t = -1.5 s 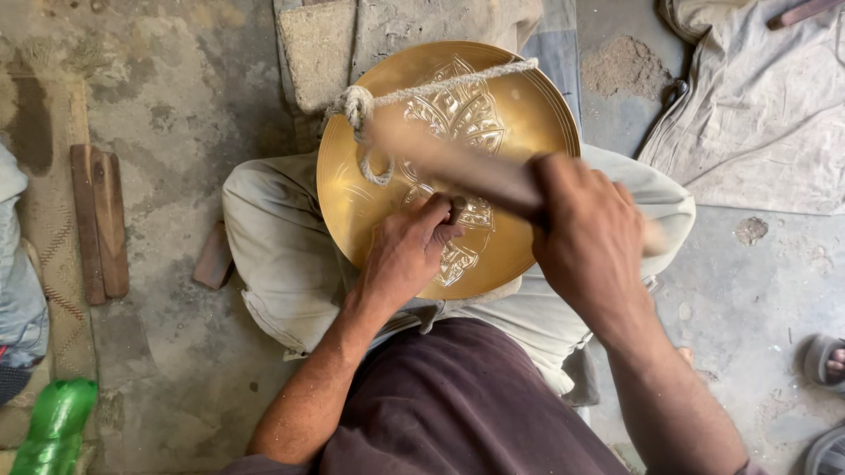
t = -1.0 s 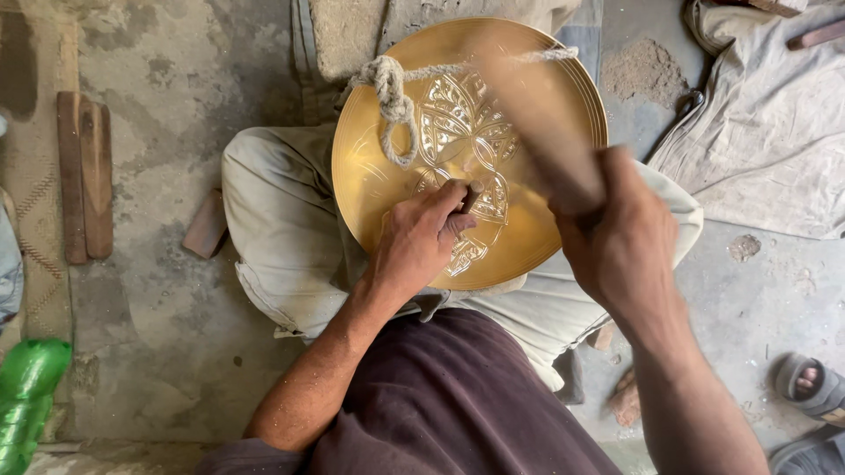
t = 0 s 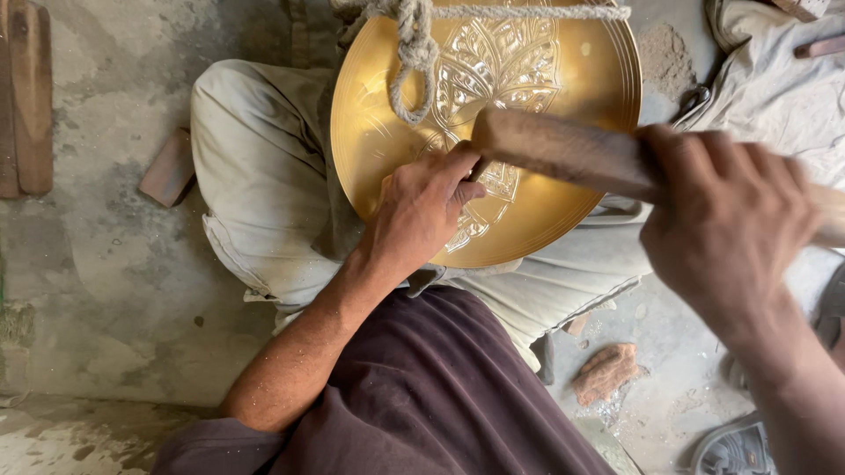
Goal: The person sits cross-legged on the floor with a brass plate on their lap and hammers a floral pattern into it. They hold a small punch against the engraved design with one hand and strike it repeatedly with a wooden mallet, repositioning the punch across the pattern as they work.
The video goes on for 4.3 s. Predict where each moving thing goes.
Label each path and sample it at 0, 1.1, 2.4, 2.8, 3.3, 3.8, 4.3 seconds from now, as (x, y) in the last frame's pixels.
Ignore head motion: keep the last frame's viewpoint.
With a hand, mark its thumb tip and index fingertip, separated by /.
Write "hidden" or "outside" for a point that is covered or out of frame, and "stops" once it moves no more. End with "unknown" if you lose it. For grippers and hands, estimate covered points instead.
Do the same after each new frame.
wooden mallet stick: (660, 172) (649, 158) (719, 111) (638, 162) (626, 158) (599, 134) (600, 112)
small engraving punch: (475, 172) (474, 167) (468, 171) (466, 173) (452, 185) (445, 177) (447, 176)
left hand: (484, 186)/(477, 156) (484, 188)/(472, 160) (478, 188)/(468, 162) (476, 188)/(462, 170) (467, 191)/(451, 180) stops
right hand: (676, 169)/(670, 127) (661, 164)/(653, 119) (657, 161)/(713, 106) (686, 173)/(656, 142) (685, 175)/(675, 100) (636, 147)/(603, 97) (630, 146)/(613, 106)

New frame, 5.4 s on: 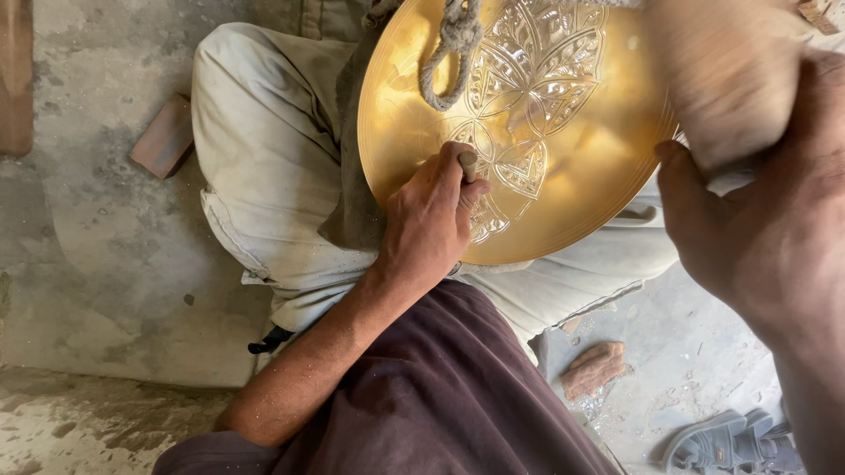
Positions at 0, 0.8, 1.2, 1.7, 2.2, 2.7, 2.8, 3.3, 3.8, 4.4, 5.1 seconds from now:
wooden mallet stick: (726, 79) (737, 76) (655, 140) (659, 92) (653, 98) (656, 110) (649, 119) (662, 85) (676, 87) (653, 87) (653, 150)
small engraving punch: (469, 170) (469, 171) (467, 172) (468, 172) (466, 173) (462, 173) (461, 172) (459, 177) (458, 180) (458, 182) (455, 187)
left hand: (489, 182)/(472, 161) (490, 183)/(472, 165) (489, 183)/(467, 166) (488, 183)/(471, 166) (489, 187)/(469, 173) (487, 184)/(465, 170) (488, 187)/(465, 175) (483, 189)/(464, 178) stops
right hand: (689, 147)/(741, 80) (696, 150)/(744, 85) (700, 126)/(684, 79) (689, 140)/(687, 89) (680, 145)/(666, 111) (681, 144)/(710, 81) (683, 133)/(680, 96) (690, 144)/(681, 86) (706, 140)/(682, 106) (685, 137)/(693, 85) (714, 142)/(698, 117)

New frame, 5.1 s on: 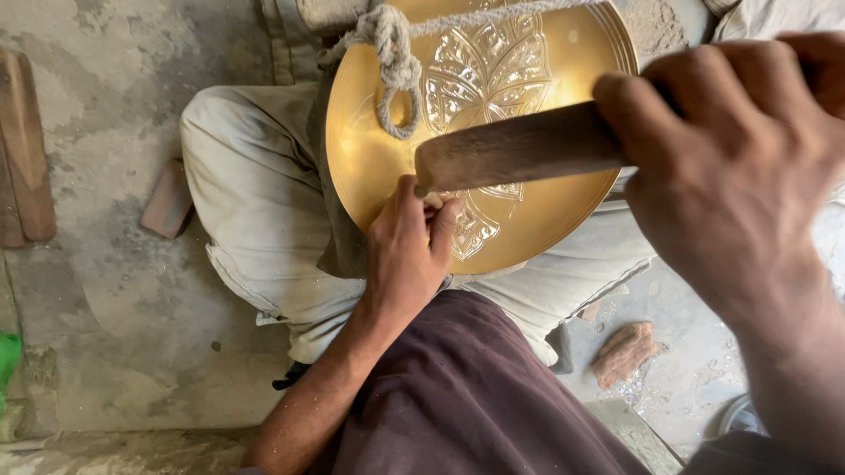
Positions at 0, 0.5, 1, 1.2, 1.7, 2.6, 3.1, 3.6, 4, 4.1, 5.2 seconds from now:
wooden mallet stick: (614, 132) (594, 250) (488, 281) (488, 281) (488, 281) (488, 281) (488, 281) (539, 265) (753, 78) (734, 8) outside
small engraving punch: (432, 201) (234, 202) (214, 268) (219, 262) (283, 255) (332, 218) (297, 141) (430, 129) (443, 126) (442, 126) (434, 132)
engraved brass plate: (482, 128) (482, 128) (482, 128) (482, 128) (478, 134) (477, 114) (467, 118) (461, 112) stops
left hand: (458, 202)/(436, 194) (263, 197)/(235, 199) (242, 261)/(220, 261) (244, 259)/(228, 258) (309, 260)/(289, 251) (355, 235)/(338, 217) (321, 158)/(299, 139) (451, 149)/(431, 120) (458, 152)/(439, 127) (455, 150)/(438, 131) (451, 154)/(429, 140)
right hand: (662, 117)/(636, 97) (589, 248)/(666, 234) (619, 183)/(682, 162) (675, 244)/(670, 241) (484, 212)/(617, 160) (607, 193)/(583, 180) (555, 207)/(536, 214) (552, 189)/(536, 184) (654, 162)/(702, 117) (655, 131)/(687, 92) (654, 48)/outside

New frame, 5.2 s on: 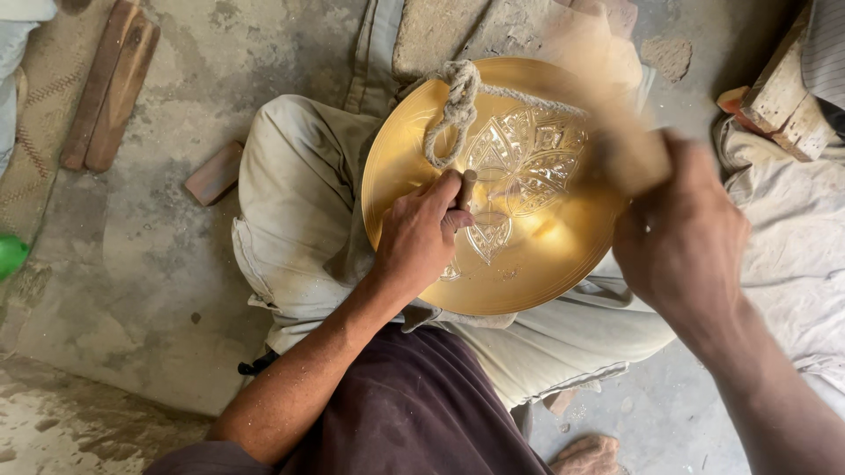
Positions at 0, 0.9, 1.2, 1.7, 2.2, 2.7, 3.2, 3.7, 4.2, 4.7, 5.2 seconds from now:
wooden mallet stick: (621, 125) (632, 176) (633, 167) (644, 171) (643, 159) (618, 161) (584, 143) (578, 128) (579, 130) (576, 148) (578, 166)
small engraving punch: (466, 194) (454, 205) (452, 203) (448, 207) (448, 206) (444, 209) (445, 216) (442, 221) (445, 225) (441, 229) (439, 233)
left hand: (474, 215)/(460, 199) (465, 218)/(450, 207) (462, 216)/(449, 208) (457, 217)/(444, 209) (460, 217)/(444, 207) (459, 223)/(444, 214) (460, 227)/(446, 217) (459, 232)/(445, 216) (463, 238)/(447, 224) (462, 243)/(444, 232) (459, 246)/(442, 237)
right hand: (659, 182)/(671, 133) (637, 153)/(632, 144) (646, 152)/(632, 130) (637, 158)/(607, 128) (625, 146)/(606, 126) (641, 145)/(618, 113) (613, 153)/(603, 121) (613, 155)/(600, 132) (631, 167)/(615, 147) (627, 164)/(598, 143) (620, 166)/(603, 151)

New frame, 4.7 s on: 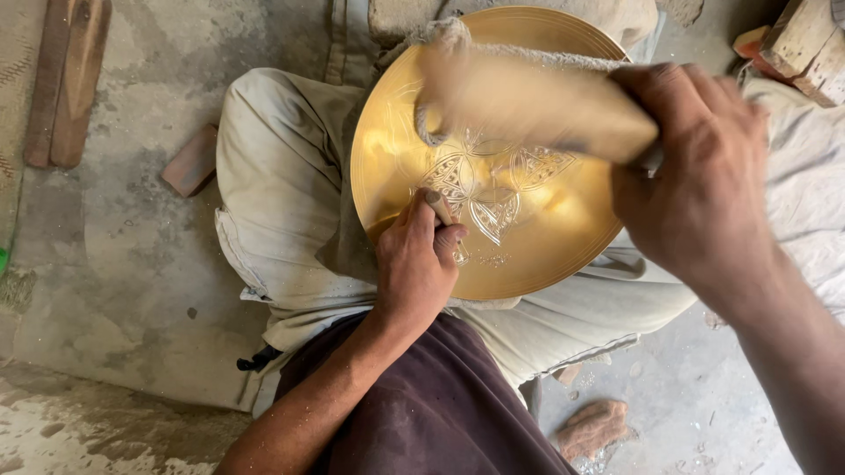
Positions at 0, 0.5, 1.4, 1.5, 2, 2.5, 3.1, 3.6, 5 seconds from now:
wooden mallet stick: (594, 116) (595, 137) (625, 155) (629, 154) (663, 203) (653, 289) (636, 288) (622, 321) (598, 311)
small engraving punch: (442, 211) (440, 216) (446, 227) (447, 234) (440, 232) (250, 211) (275, 246) (387, 212) (523, 240)
left hand: (465, 225)/(446, 214) (463, 228)/(444, 220) (472, 238)/(450, 232) (473, 240)/(451, 232) (466, 240)/(447, 236) (286, 211)/(259, 198) (298, 250)/(279, 236) (413, 238)/(411, 192) (506, 257)/(526, 240)
right hand: (650, 130)/(618, 107) (642, 134)/(624, 117) (638, 131)/(625, 113) (626, 124)/(622, 113) (698, 183)/(693, 180) (611, 293)/(633, 294) (597, 294)/(627, 292) (593, 317)/(605, 320) (598, 336)/(625, 305)

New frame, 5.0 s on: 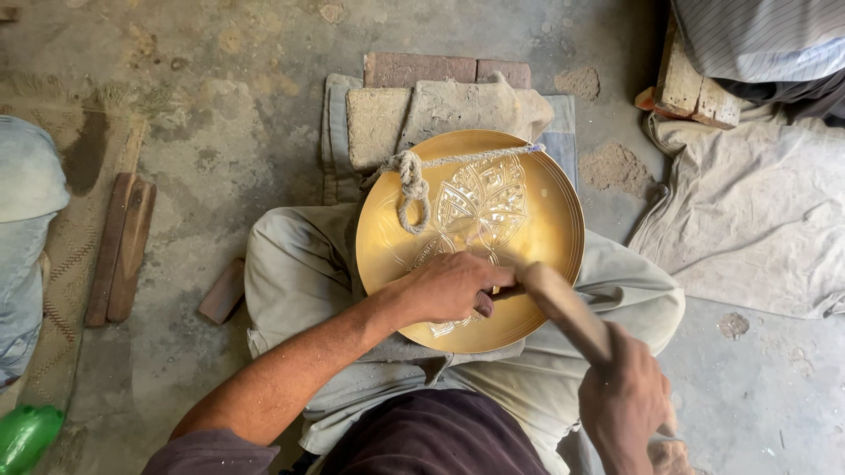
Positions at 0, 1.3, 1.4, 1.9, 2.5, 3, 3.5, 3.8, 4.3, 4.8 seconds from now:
wooden mallet stick: (594, 340) (593, 347) (632, 329) (630, 315) (639, 310) (649, 295) (636, 289) (634, 288) (621, 279) (613, 284)
small engraving punch: (506, 292) (504, 293) (502, 292) (496, 288) (493, 289) (486, 288) (481, 285) (479, 285) stops
left hand: (496, 310)/(508, 291) (492, 309)/(507, 289) (492, 309)/(505, 289) (491, 306)/(499, 284) (483, 309)/(495, 284) (474, 303)/(483, 287) (476, 299)/(474, 282) (471, 301)/(471, 284) (472, 306)/(473, 280) (473, 308)/(467, 286)
right hand: (603, 364)/(613, 328) (602, 368)/(613, 331) (591, 361)/(626, 335) (593, 349)/(625, 327) (590, 337)/(637, 318) (597, 333)/(639, 313) (600, 329)/(643, 312) (591, 335)/(642, 319) (590, 331)/(643, 307) (588, 331)/(634, 303)

